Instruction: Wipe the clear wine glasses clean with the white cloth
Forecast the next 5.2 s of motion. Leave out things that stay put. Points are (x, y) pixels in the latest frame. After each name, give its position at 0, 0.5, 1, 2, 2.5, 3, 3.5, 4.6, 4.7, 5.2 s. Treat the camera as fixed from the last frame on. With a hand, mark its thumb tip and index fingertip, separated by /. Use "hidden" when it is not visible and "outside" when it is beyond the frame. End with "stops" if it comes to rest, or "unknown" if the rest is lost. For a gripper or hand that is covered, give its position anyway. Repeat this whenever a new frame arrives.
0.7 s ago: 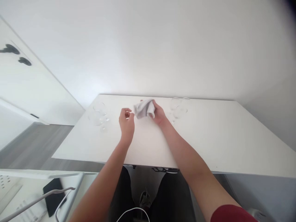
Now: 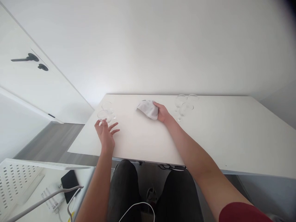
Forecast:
white cloth: (148, 109) (154, 104) (154, 104) (156, 104) (156, 104) (155, 104) (157, 103) (166, 102) (164, 102) (162, 100)
clear wine glass: (106, 118) (140, 102) (146, 99) (149, 101) (149, 102) (149, 103) (150, 103) (158, 101) stops
left hand: (105, 121)/(104, 119) (142, 102)/(140, 97) (150, 100)/(148, 95) (155, 102)/(154, 97) (154, 102)/(154, 98) (152, 99)/(153, 98) (153, 99)/(154, 99) (140, 98)/(140, 101) (141, 97)/(143, 99) (153, 104)/(150, 101)
right hand: (153, 103)/(152, 103) (159, 105)/(161, 101) (155, 103)/(158, 97) (159, 99)/(158, 94) (157, 100)/(158, 95) (157, 100)/(158, 95) (154, 102)/(156, 98) (163, 99)/(167, 98) (162, 99)/(166, 98) (166, 98)/(170, 93)

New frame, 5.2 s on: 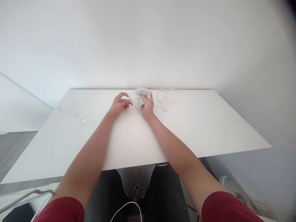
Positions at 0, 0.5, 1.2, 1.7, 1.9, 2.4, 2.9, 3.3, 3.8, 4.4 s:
white cloth: (142, 96) (137, 99) (138, 100) (141, 101) (139, 100) (140, 101) (140, 102) (141, 103) (140, 104) (140, 99)
clear wine glass: (137, 98) (135, 99) (136, 100) (138, 100) (137, 98) (138, 99) (139, 101) (139, 103) (137, 105) (139, 99)
left hand: (131, 101)/(128, 98) (131, 99)/(128, 99) (134, 104)/(131, 104) (137, 105)/(134, 102) (134, 100)/(132, 106) (135, 102)/(133, 108) (136, 104)/(131, 110) (136, 106)/(135, 111) (131, 109)/(130, 117) (134, 101)/(131, 109)
right hand: (145, 94)/(149, 87) (147, 92)/(138, 94) (139, 94)/(142, 91) (147, 94)/(141, 89) (145, 93)/(141, 87) (145, 91)/(140, 89) (140, 94)/(142, 92) (146, 91)/(140, 91) (147, 107)/(140, 100) (143, 92)/(140, 90)

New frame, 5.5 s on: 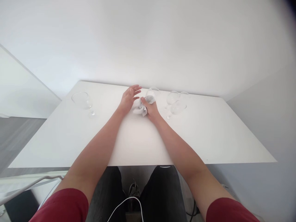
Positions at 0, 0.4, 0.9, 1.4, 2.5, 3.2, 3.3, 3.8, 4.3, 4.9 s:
white cloth: (143, 107) (139, 113) (143, 107) (143, 107) (140, 105) (147, 107) (146, 107) (144, 107) (130, 117) (126, 118)
clear wine glass: (150, 97) (143, 99) (139, 98) (139, 98) (139, 95) (138, 94) (139, 93) (135, 90) (139, 92) (149, 102)
left hand: (135, 91)/(140, 88) (141, 100)/(146, 95) (138, 102)/(144, 93) (140, 102)/(144, 93) (138, 97)/(142, 90) (140, 101)/(140, 88) (139, 97)/(139, 87) (128, 92)/(134, 82) (139, 94)/(140, 86) (147, 107)/(152, 97)
right hand: (142, 98)/(144, 99) (135, 103)/(138, 106) (136, 105)/(142, 109) (139, 105)/(143, 108) (138, 100)/(140, 104) (154, 95)/(150, 101) unknown

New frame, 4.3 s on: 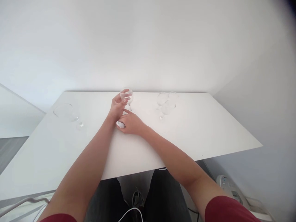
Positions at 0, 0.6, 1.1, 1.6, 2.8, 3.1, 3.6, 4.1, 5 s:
white cloth: (121, 124) (118, 125) (126, 120) (135, 116) (140, 116) (129, 112) (79, 123) (128, 111) (129, 106)
clear wine glass: (127, 98) (138, 106) (152, 110) (161, 110) (166, 110) stops
clear wine glass: (68, 113) (68, 113) (68, 113) (68, 113) (68, 113) (68, 113) (67, 114) (129, 97) (120, 96)
left hand: (127, 99)/(128, 91) (137, 112)/(141, 101) (132, 100)/(139, 97) (132, 99)/(138, 100) (135, 103)/(125, 112) (121, 94)/(117, 107) (119, 95)/(116, 105) (121, 95)/(125, 94) (112, 90)/(118, 94)
right hand: (117, 125)/(123, 130) (117, 125)/(121, 128) (126, 122)/(127, 121) (134, 117)/(136, 116) (139, 114)/(142, 114) (127, 112)/(127, 111) (69, 125)/(61, 107) (133, 96)/(133, 98) (136, 94)/(132, 95)

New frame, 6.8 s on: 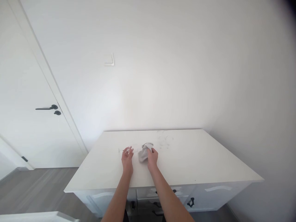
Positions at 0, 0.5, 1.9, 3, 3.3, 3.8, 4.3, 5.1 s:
white cloth: (145, 152) (142, 171) (146, 193) (162, 196) (176, 182) outside outside outside
clear wine glass: (132, 152) (134, 164) (136, 177) (158, 201) (150, 196) (151, 207) (152, 221) outside
left hand: (131, 149)/(129, 148) (135, 166)/(134, 160) (133, 184)/(139, 178) outside (148, 221)/outside outside outside outside
right hand: (148, 150)/(150, 153) (146, 165)/(149, 153) (143, 201)/(139, 178) (171, 189)/(165, 177) (173, 181)/(174, 174) (163, 219)/(158, 183) outside/(153, 195) outside

